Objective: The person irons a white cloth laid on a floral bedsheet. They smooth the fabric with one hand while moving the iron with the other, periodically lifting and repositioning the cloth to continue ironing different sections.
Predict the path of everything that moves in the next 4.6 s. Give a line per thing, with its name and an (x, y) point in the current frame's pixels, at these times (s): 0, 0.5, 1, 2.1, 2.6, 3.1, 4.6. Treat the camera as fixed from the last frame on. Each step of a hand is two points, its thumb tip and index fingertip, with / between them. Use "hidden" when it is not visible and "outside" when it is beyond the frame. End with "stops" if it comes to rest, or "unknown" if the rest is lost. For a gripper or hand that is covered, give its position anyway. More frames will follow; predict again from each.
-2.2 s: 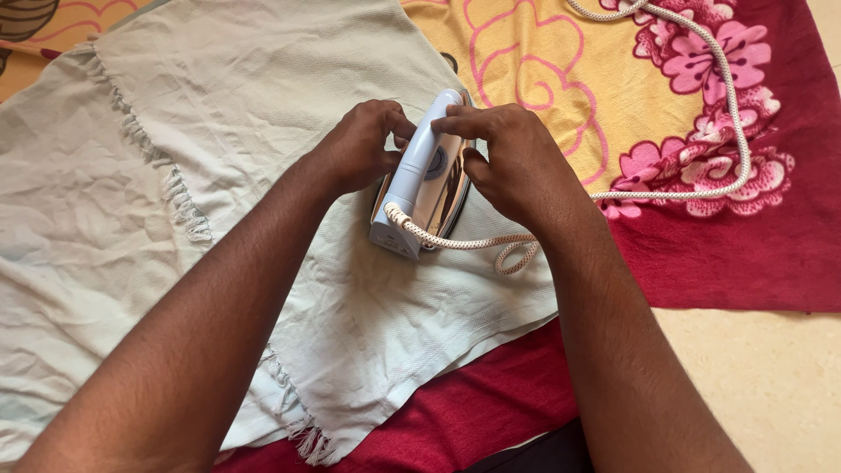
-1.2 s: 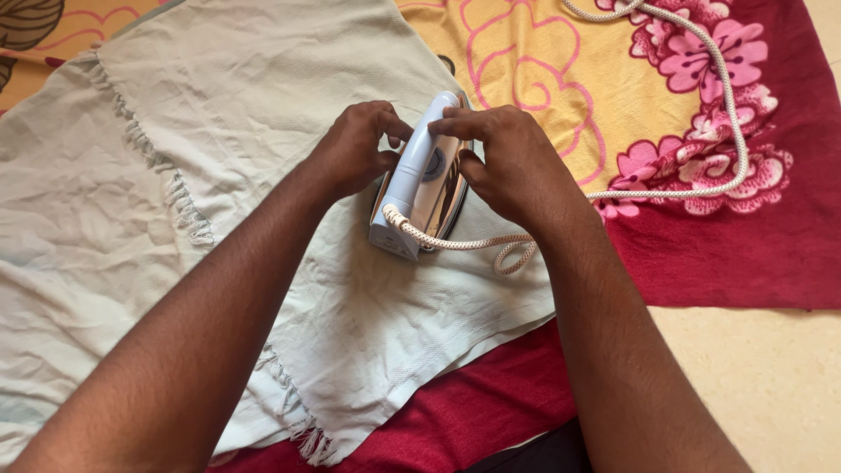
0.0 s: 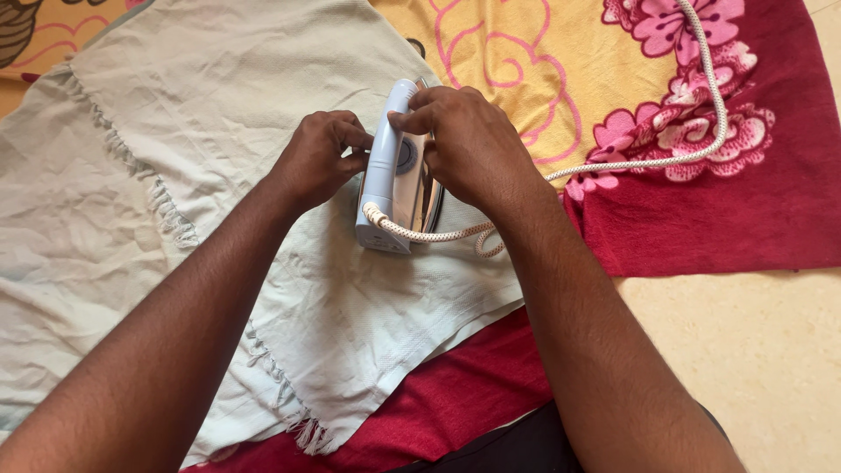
light blue corded iron: (398, 171) (390, 172) (192, 237) (139, 255) (123, 251) (256, 60) (331, 43)
left hand: (371, 166)/(382, 149) (369, 159)/(381, 139) (390, 163)/(389, 143) (409, 159)/(394, 144) (359, 157)/(359, 144) (365, 233)/(303, 186) (388, 350)/(357, 261)
right hand: (437, 142)/(395, 123) (371, 170)/(406, 113) (406, 182)/(393, 122) (408, 168)/(398, 112) (400, 144)/(433, 117) outside (512, 86)/(528, 69)

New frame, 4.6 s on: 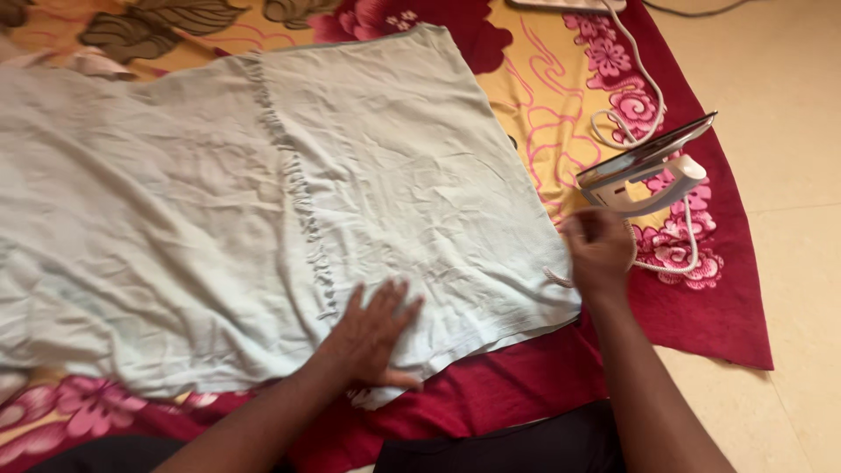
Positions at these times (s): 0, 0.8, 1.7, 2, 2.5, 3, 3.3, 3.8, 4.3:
white fringed cloth: (269, 210) (264, 217) (261, 230) (258, 209) (261, 194) (277, 199) (293, 203) (289, 207) (278, 204)
left hand: (416, 380)/(415, 296) (377, 328)/(385, 325) (425, 401)/(427, 397) (428, 423)/(429, 415) (399, 303)/(378, 238) (427, 371)/(418, 284) (425, 379)/(416, 285) (438, 374)/(428, 364) (423, 361)/(423, 356)
right hand: (570, 222)/(580, 216) (587, 220)/(584, 227) (562, 353)/(565, 357) (563, 340)/(571, 344) (531, 251)/(542, 230) (620, 294)/(617, 268) (621, 311)/(628, 277) (600, 301)/(598, 289) (623, 299)/(617, 296)

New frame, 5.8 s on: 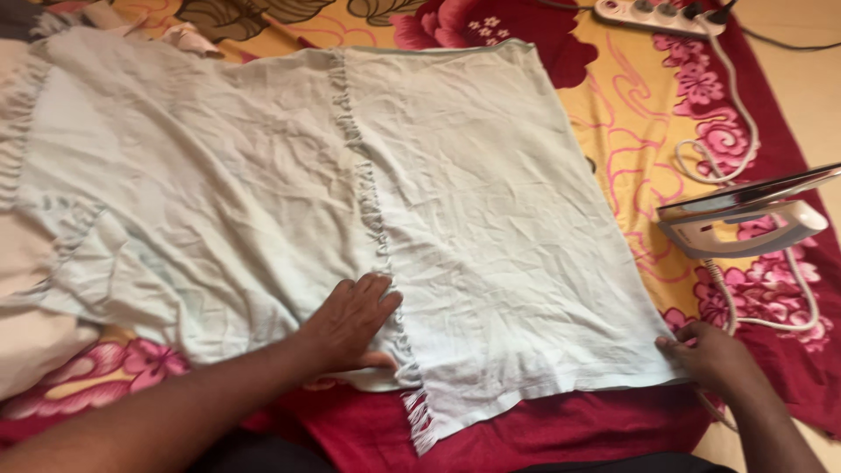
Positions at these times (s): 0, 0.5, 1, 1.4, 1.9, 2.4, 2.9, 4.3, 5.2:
white fringed cloth: (335, 217) (337, 200) (362, 215) (349, 222) (337, 227) (319, 224) stops
left hand: (391, 369)/(391, 298) (197, 350)/(203, 329) (89, 309)/(109, 286) (95, 281)/(103, 270) (47, 381)/(48, 378) (227, 268)/(183, 218) (335, 286)/(296, 215) (404, 363)/(385, 252) (470, 301)/(438, 240)
right hand: (661, 344)/(682, 346) (486, 337)/(489, 325) (366, 362)/(362, 352) (346, 375)/(351, 361) (368, 373)/(368, 362) (453, 248)/(481, 201) (617, 264)/(638, 262) (557, 306)/(601, 263) (518, 316)/(543, 263)

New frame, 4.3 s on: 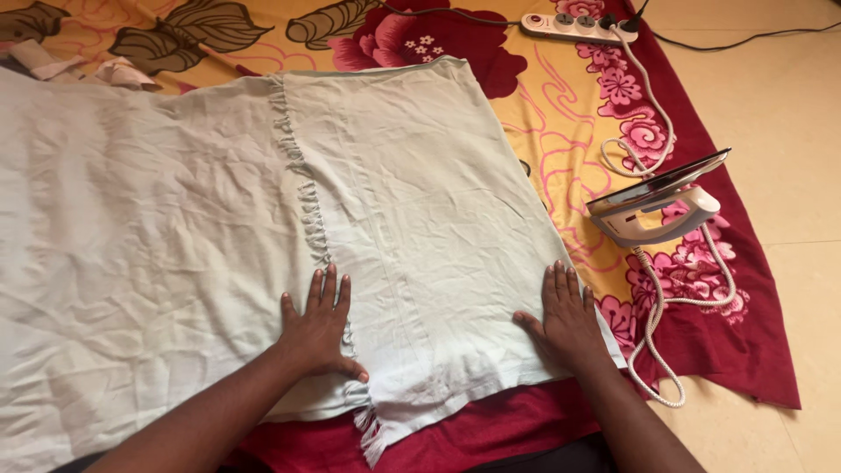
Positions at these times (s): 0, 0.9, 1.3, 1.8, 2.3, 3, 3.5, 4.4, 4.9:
white fringed cloth: (269, 243) (269, 243) (269, 243) (261, 245) (255, 239) (248, 241) (270, 253) (262, 253) (285, 251)
left hand: (367, 386)/(343, 275) (429, 316)/(393, 258) (350, 269)/(315, 246) (322, 261)/(318, 262) (341, 259)/(329, 238) (375, 390)/(377, 381) (389, 379)/(386, 362) (376, 431)/(379, 433) (427, 390)/(423, 361)
right hand: (516, 313)/(553, 267) (478, 327)/(498, 273) (472, 318)/(491, 271) (340, 305)/(356, 300) (425, 220)/(422, 226) (381, 227)/(386, 222) (480, 321)/(482, 311) (618, 372)/(606, 365) (523, 327)/(525, 298)

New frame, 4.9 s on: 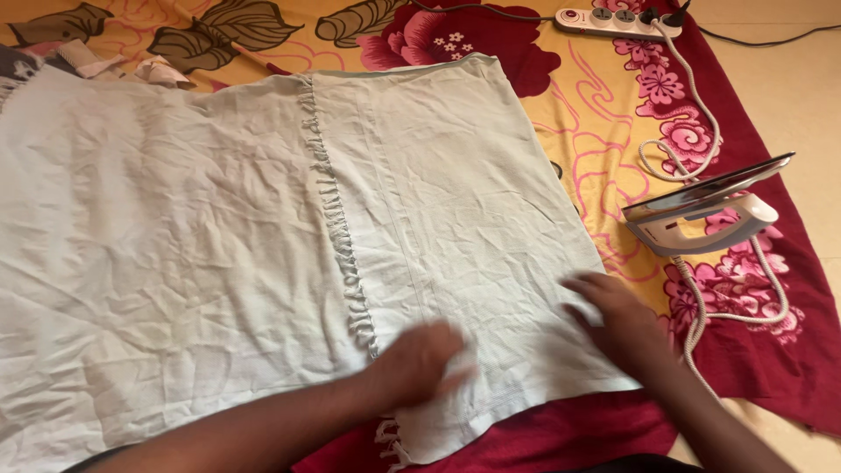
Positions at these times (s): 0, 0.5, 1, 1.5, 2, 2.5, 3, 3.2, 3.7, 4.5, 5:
light blue corded iron: (700, 213) (700, 213) (709, 200) (639, 241) (571, 265) (576, 274) (678, 258) (705, 221) (626, 269) (561, 194) (588, 241)
left hand: (468, 381)/(463, 352) (428, 302)/(395, 240) (431, 304)/(399, 242) (429, 306)/(396, 246) (429, 308)/(396, 246) (425, 311)/(391, 249) (559, 263)/(533, 212) (564, 268)/(541, 215) (539, 282)/(512, 220) (448, 254)/(428, 203) (448, 250)/(428, 199)
right hand: (567, 318)/(569, 289) (570, 318)/(584, 274) (708, 222)/(713, 217) (648, 225)/(655, 221) (562, 234)/(592, 249) (574, 248)/(595, 251) (709, 236)/(701, 258) (751, 200)/(738, 217) (629, 246)/(638, 259) (551, 160)/(571, 189) (581, 210)/(592, 230)

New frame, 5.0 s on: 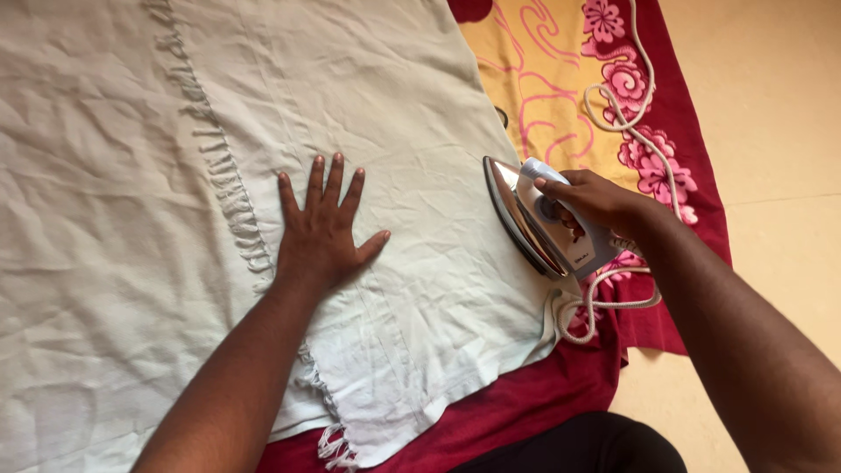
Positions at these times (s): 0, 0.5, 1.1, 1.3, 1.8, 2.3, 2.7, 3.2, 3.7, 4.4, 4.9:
light blue corded iron: (545, 219) (553, 221) (581, 210) (664, 193) (708, 194) (528, 283) (527, 298) (523, 185) (510, 252) (491, 147) (501, 234)
white fringed cloth: (230, 210) (230, 210) (234, 217) (226, 212) (206, 216) stops
left hand: (386, 234)/(358, 166) (393, 235)/(363, 168) (550, 344)/(539, 302) (563, 339)/(549, 300) (578, 405)/(563, 406) (393, 350)/(355, 254) (397, 348)/(360, 252) (392, 356)/(353, 260) (354, 210)/(313, 143) stops
right hand: (540, 183)/(547, 204) (556, 173)/(560, 209) (585, 160)/(592, 195) (700, 146)/(690, 174) (740, 163)/(733, 182) (520, 272)/(547, 268) (525, 296)/(557, 282) (510, 147)/(544, 153) (505, 221)/(534, 225) (488, 98)/(512, 116) (501, 199)/(527, 208)

